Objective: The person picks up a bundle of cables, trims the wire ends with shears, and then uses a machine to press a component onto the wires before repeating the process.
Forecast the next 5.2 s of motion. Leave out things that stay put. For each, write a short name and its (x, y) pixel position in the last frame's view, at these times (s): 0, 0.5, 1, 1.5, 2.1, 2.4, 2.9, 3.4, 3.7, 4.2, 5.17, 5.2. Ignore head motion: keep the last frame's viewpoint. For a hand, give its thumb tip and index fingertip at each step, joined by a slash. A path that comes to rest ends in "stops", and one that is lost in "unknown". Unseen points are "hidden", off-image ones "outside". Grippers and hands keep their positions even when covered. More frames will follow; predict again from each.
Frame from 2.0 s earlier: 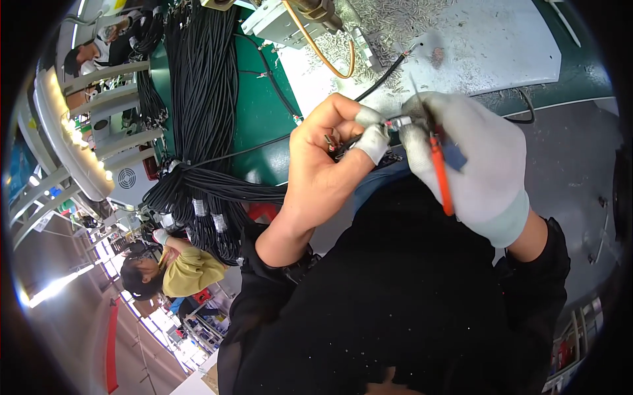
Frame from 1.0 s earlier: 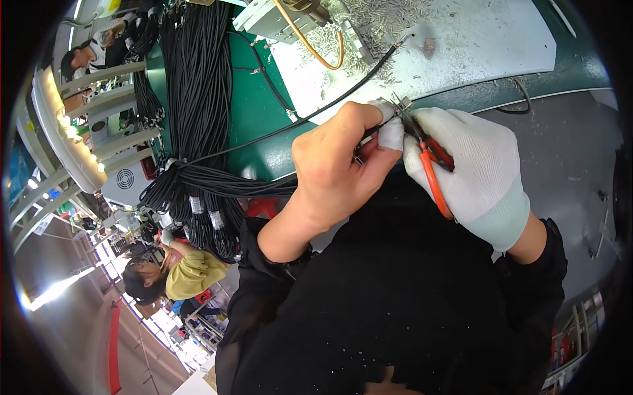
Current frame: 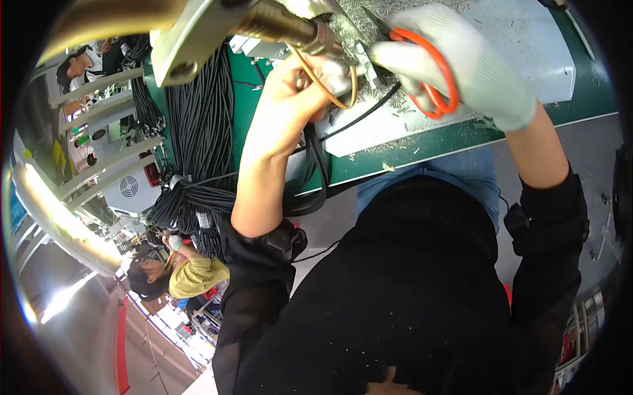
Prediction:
orange-handled shears: (410, 44) (405, 48) (403, 39) (403, 36) (425, 84) (458, 204) (452, 254) (440, 266) (457, 236) (460, 243) (443, 235) (442, 235)
bundle of black cables: (297, 204) (303, 197) (303, 202) (302, 195) (304, 214) (242, 222) (252, 244) (261, 254) (264, 255) (266, 256) (288, 267) (288, 266)
left hand: (336, 81)/(333, 76) (341, 74)/(338, 58) (346, 79)/(340, 61) (347, 79)/(338, 62) (348, 117)/(345, 101) (362, 183)/(363, 170) (371, 212)/(371, 200) (360, 182)/(375, 163) (355, 183)/(378, 164) (388, 236)/(398, 224) (415, 213)/(407, 206) (414, 213)/(407, 205)
right hand: (399, 88)/(403, 75) (369, 65)/(385, 73) (371, 56)/(402, 84) (374, 54)/(401, 83) (405, 106)/(423, 128) (433, 227)/(446, 237) (430, 266)/(444, 258) (421, 252)/(424, 237) (433, 231)/(440, 213) (436, 234)/(442, 222) (447, 215)/(451, 203) (446, 216)/(450, 203)

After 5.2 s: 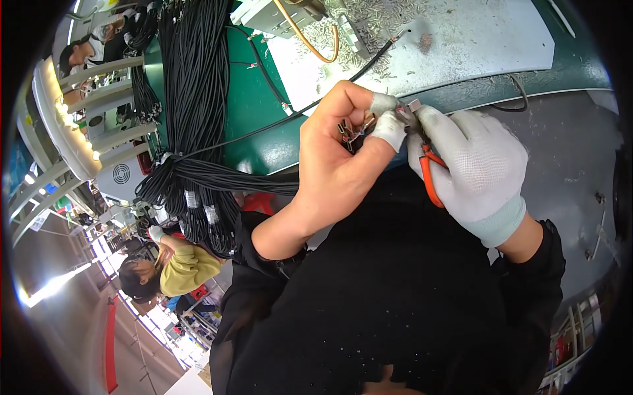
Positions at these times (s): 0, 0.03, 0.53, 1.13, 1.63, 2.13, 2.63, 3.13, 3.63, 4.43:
orange-handled shears: (426, 158) (425, 158) (430, 168) (442, 154) (410, 23) outside outside outside outside (411, 117)
bundle of black cables: (259, 184) (259, 184) (260, 181) (259, 180) (302, 144) (291, 113) (296, 118) (287, 118) (293, 139) (246, 180)
left hand: (392, 127)/(382, 115) (392, 127)/(382, 115) (387, 141)/(386, 121) (390, 121)/(387, 111) (321, 36)/(322, 32) (328, 24)/(322, 19) (333, 28)/(320, 21) (331, 26)/(325, 20) (286, 39)/(294, 31) (360, 131)/(355, 89)
right hand: (428, 139)/(429, 117) (427, 139)/(427, 118) (406, 154)/(421, 150) (407, 151)/(411, 157) (381, 22)/(409, 44) outside/(377, 23) (352, 0)/(376, 21) outside/(370, 26) (357, 12)/(388, 37) (378, 121)/(391, 139)

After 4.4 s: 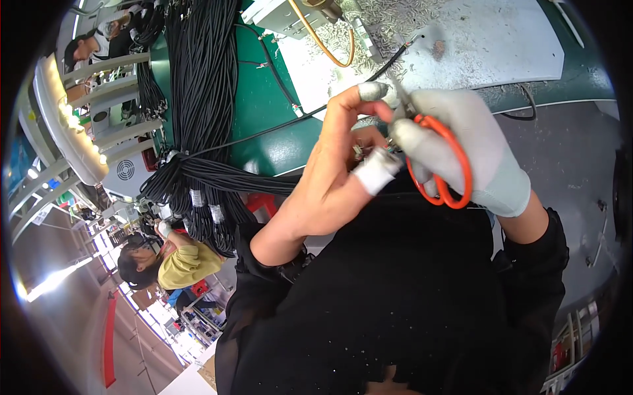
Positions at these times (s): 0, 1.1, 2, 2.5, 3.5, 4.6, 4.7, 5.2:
orange-handled shears: (431, 128) (425, 162) (391, 2) outside outside (446, 97) (454, 124) (457, 152)
bundle of black cables: (261, 185) (259, 184) (306, 136) (306, 121) (308, 127) (249, 166) (252, 168) (267, 169)
left hand: (379, 140)/(374, 96) (385, 127)/(371, 115) (337, 30)/(333, 22) (338, 26)/(339, 22) (344, 24)/(340, 23) (379, 118)/(375, 95) (382, 113)/(378, 95) (407, 106)/(404, 91)
right hand: (399, 131)/(409, 149) (411, 148)/(416, 134) (365, 9)/(397, 33) outside/(391, 24) (373, 4)/(396, 30) (412, 119)/(413, 112) (425, 99)/(431, 83) (434, 136)/(437, 124)

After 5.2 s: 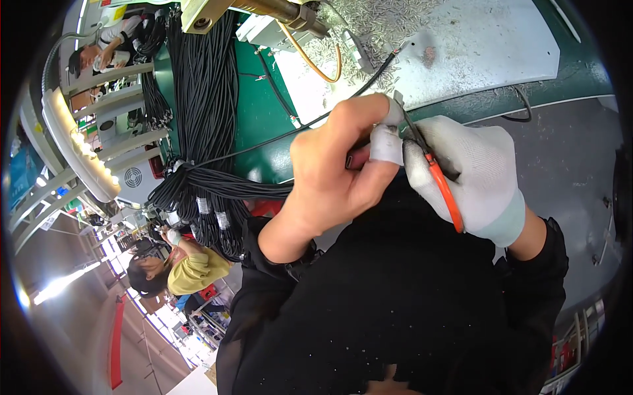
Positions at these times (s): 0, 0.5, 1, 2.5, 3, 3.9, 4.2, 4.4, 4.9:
orange-handled shears: (434, 168) (404, 154) (410, 152) (366, 5) (371, 10) (372, 12) (366, 6) (373, 10) (424, 117)
bundle of black cables: (259, 191) (254, 192) (253, 184) (295, 123) (293, 143) (293, 133) (293, 129) (295, 143) (239, 172)
left hand: (383, 128)/(378, 115) (374, 132)/(359, 117) (369, 124)/(360, 115) (328, 39)/(327, 42) (331, 49)/(334, 43) (334, 45)/(332, 35) (334, 40)/(331, 31) (333, 45)/(332, 41) (260, 104)/(334, 92)
right hand: (412, 154)/(414, 142) (399, 129)/(402, 119) (376, 149)/(385, 161) (347, 28)/(353, 33) (345, 23)/(371, 47) (349, 25)/(355, 32) (344, 19)/(362, 42) (349, 27)/(364, 45) (396, 101)/(406, 81)

